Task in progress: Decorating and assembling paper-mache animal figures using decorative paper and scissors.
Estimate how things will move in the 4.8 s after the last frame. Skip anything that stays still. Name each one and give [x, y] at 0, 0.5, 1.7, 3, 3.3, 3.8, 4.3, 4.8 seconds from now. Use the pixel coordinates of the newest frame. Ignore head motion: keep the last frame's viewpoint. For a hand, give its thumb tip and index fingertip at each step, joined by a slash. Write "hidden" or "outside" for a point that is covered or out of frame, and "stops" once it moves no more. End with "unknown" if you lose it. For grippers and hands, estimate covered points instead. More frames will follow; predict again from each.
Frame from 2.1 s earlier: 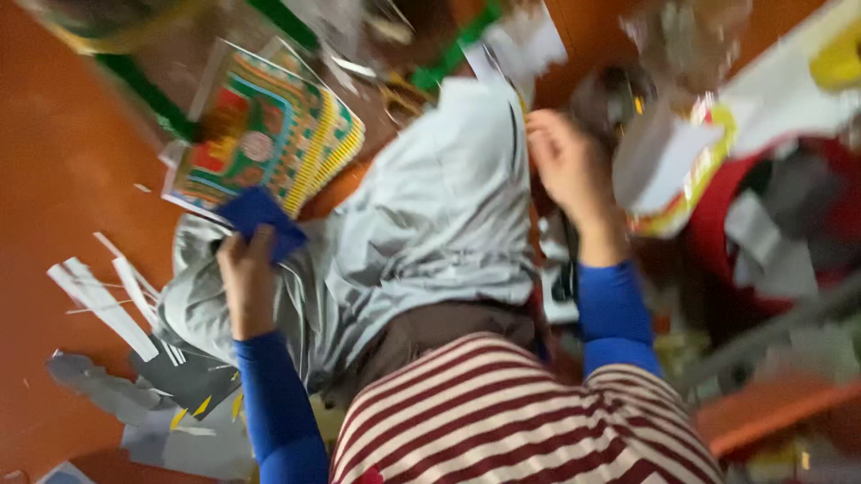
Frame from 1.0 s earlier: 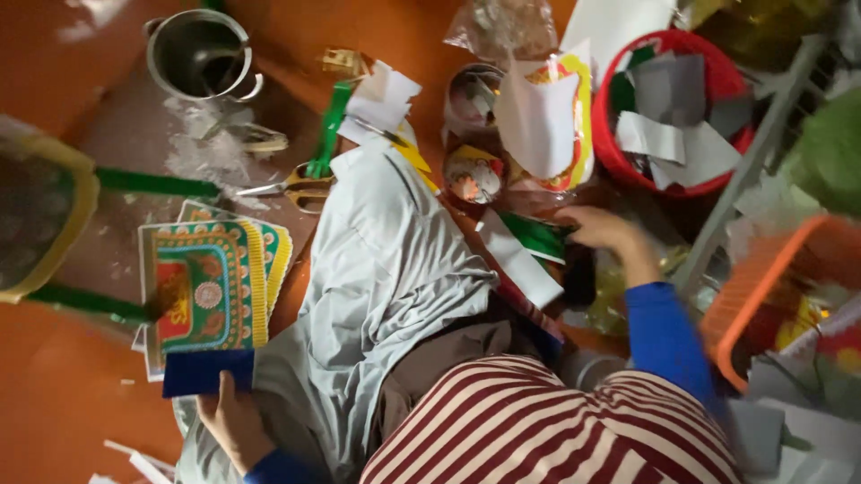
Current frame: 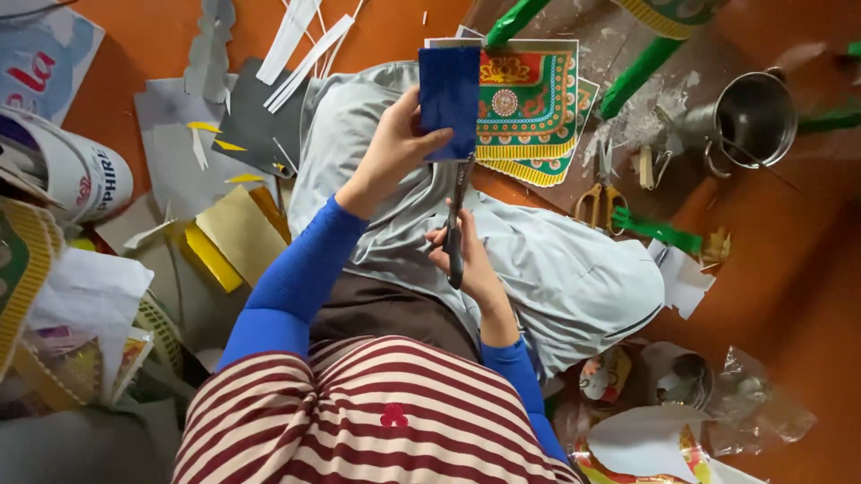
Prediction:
folded blue foil paper: [449, 102] [462, 112] [461, 117] [476, 173] [475, 173] [476, 179] [484, 188] [513, 212]
black-handled scissors: [457, 219] [461, 212] [456, 213] [474, 214] [474, 216] [474, 226] [714, 389] [633, 453]
left hand: [450, 133]/[445, 93] [458, 144]/[457, 102] [459, 98]/[457, 88] [487, 143]/[485, 137] [487, 140]/[486, 132] [488, 136]/[512, 143] [487, 151]/[494, 166] [502, 154]/[513, 177]
right hand: [428, 254]/[451, 202] [428, 244]/[456, 193] [430, 236]/[448, 199] [439, 224]/[462, 188] [441, 224]/[463, 187] [446, 221]/[452, 209] [660, 370]/[682, 375] [585, 424]/[622, 453]

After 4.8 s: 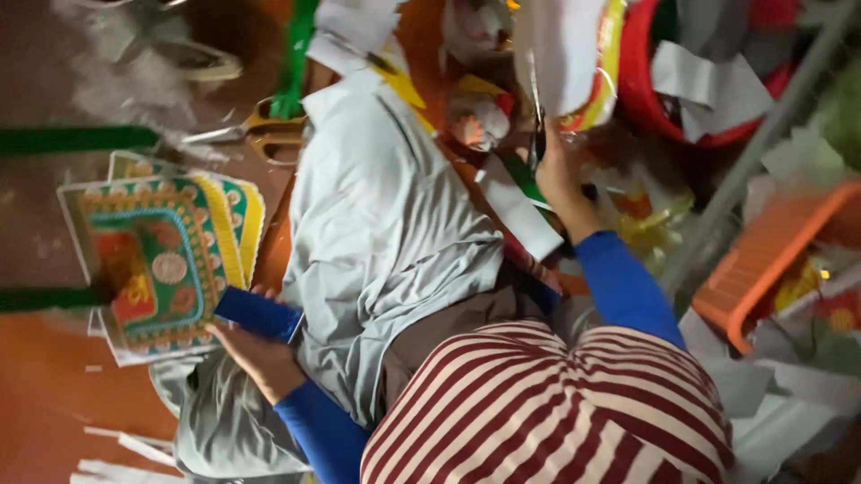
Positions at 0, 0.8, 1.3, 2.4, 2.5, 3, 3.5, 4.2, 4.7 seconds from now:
folded blue foil paper: [258, 315] [284, 316] [414, 245] hidden hidden [519, 262] hidden hidden hidden
blue foil strip with zigzag edge: hidden hidden [345, 318] [272, 302] [285, 297] [231, 302] [174, 367] [270, 311] [107, 406]
blue foil strip with zigzag edge: hidden hidden hidden hidden hidden [222, 271] [281, 323] [336, 307] hidden
left hand: [205, 323]/[237, 286] [255, 314]/[250, 306] [316, 299]/[325, 283] [271, 325]/[257, 308] [273, 327]/[259, 311] [273, 318]/[266, 324] [205, 356]/[204, 353] [268, 309]/[275, 308] [143, 413]/[156, 393]
right hand: [519, 151]/[547, 111] [566, 167]/[569, 164] [411, 226]/[415, 216] [293, 285]/[297, 288] [295, 281]/[291, 282] [279, 292]/[267, 295] [291, 279]/[293, 282] [295, 259]/[293, 256] unknown

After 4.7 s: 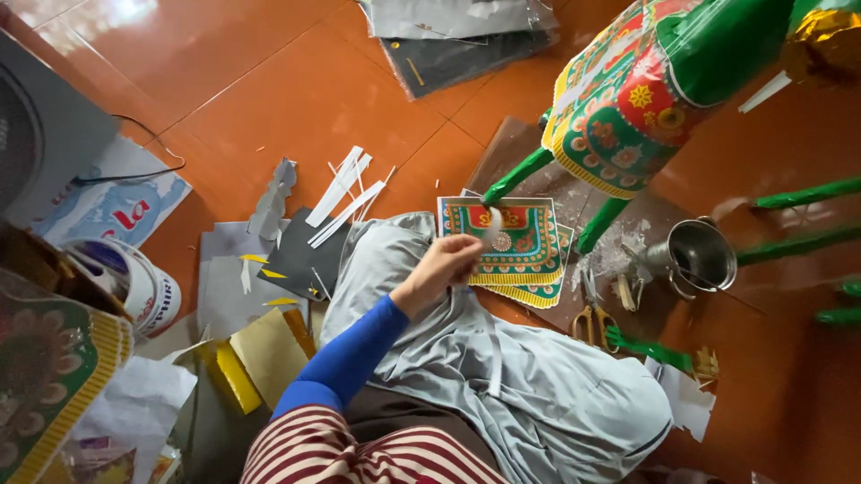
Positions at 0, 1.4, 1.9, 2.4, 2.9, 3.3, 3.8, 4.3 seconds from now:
blue foil strip with zigzag edge: [492, 231] [484, 279] [492, 277] [485, 272] [484, 272] [500, 272] [511, 270] [509, 262]
thin wooden glue stick: hidden [581, 309] [578, 349] [696, 282] [676, 300] [573, 323] [516, 288] [520, 285]
left hand: [481, 247]/[486, 255] [447, 276]/[446, 271] [448, 268]/[449, 268] [441, 270]/[443, 266] [441, 270]/[443, 267] stops

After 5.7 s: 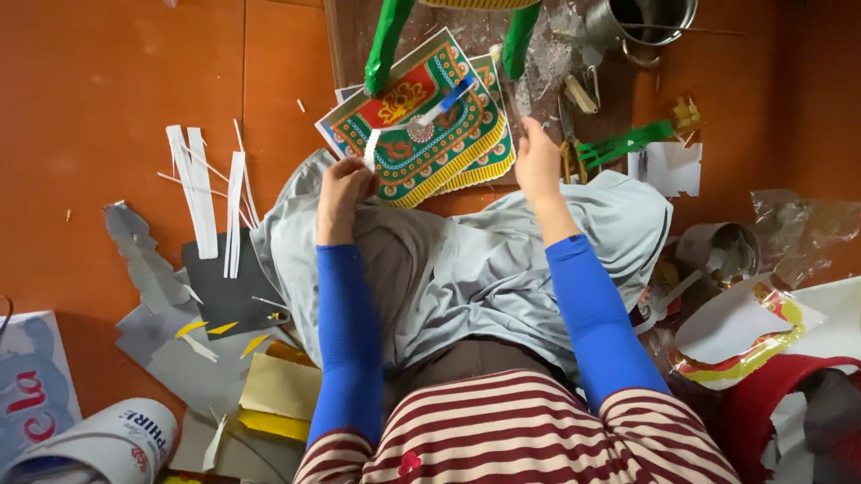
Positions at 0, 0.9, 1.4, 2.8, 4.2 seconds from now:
blue foil strip with zigzag edge: [420, 118] [400, 124] [407, 125] [419, 127] [412, 133]
thin wooden glue stick: [510, 91] [442, 200] [435, 193] [483, 126] [499, 123]
left hand: [366, 170]/[370, 170] [384, 152]/[389, 147] [389, 154]/[394, 149] [338, 172]/[343, 173] [305, 182]/[310, 181]
right hand: [524, 139]/[524, 118] [476, 241]/[467, 223] [474, 244]/[464, 222] [507, 161]/[504, 145] [507, 158]/[507, 158]

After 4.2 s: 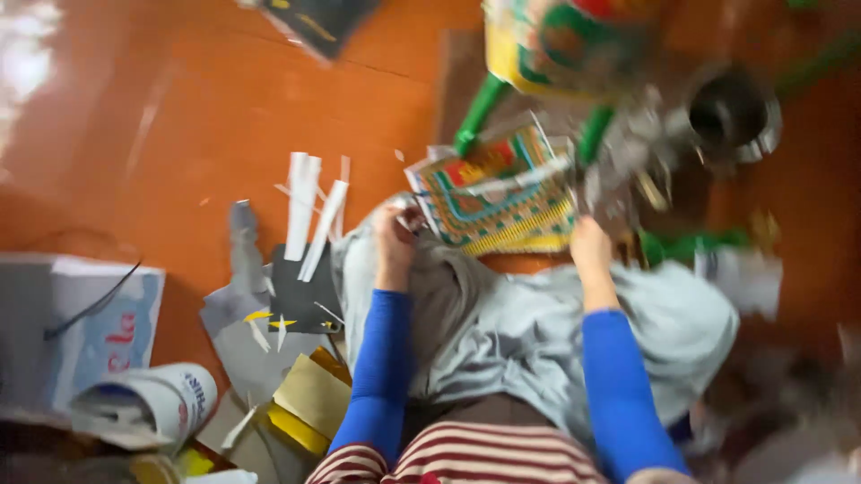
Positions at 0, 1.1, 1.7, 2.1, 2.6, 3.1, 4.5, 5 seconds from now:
blue foil strip with zigzag edge: [495, 184] [474, 185] [475, 190] [517, 237] [509, 132] outside outside outside
thin wooden glue stick: [576, 191] [595, 185] hidden hidden hidden hidden hidden hidden
left hand: [397, 208]/[401, 208] [399, 194]/[403, 192] [413, 197]/[409, 183] [501, 246]/[523, 225] [279, 42]/[280, 34] outside outside outside
right hand: [578, 223]/[578, 224] [598, 199]/[604, 199] [724, 154]/[709, 137] [521, 224]/[526, 178] [688, 224]/[694, 203] outside outside outside

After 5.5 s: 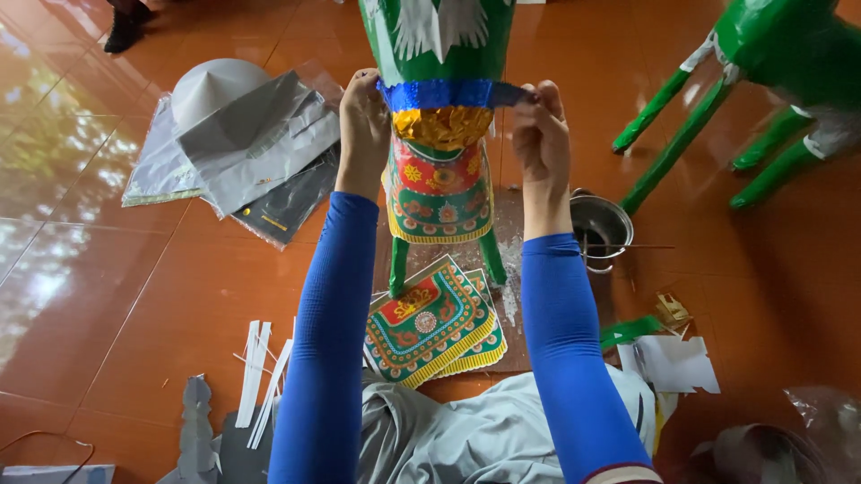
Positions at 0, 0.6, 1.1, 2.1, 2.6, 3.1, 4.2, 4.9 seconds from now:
blue foil strip with zigzag edge: [447, 94] [446, 103] [414, 83] [400, 262] [419, 298] [453, 314] [496, 342] [466, 336]
left hand: [369, 76]/[378, 76] [372, 74]/[382, 77] [291, 83]/[298, 84] [286, 246]/[285, 248] [313, 289]/[313, 288] [340, 304]/[342, 305] [487, 362]/[498, 344] [430, 356]/[434, 347]
right hand: [545, 104]/[548, 87] [494, 76]/[486, 70] [525, 66]/[520, 45] [531, 278]/[529, 270] [528, 310]/[525, 298] [576, 329]/[573, 320] [516, 340]/[516, 337] [492, 316]/[488, 309]

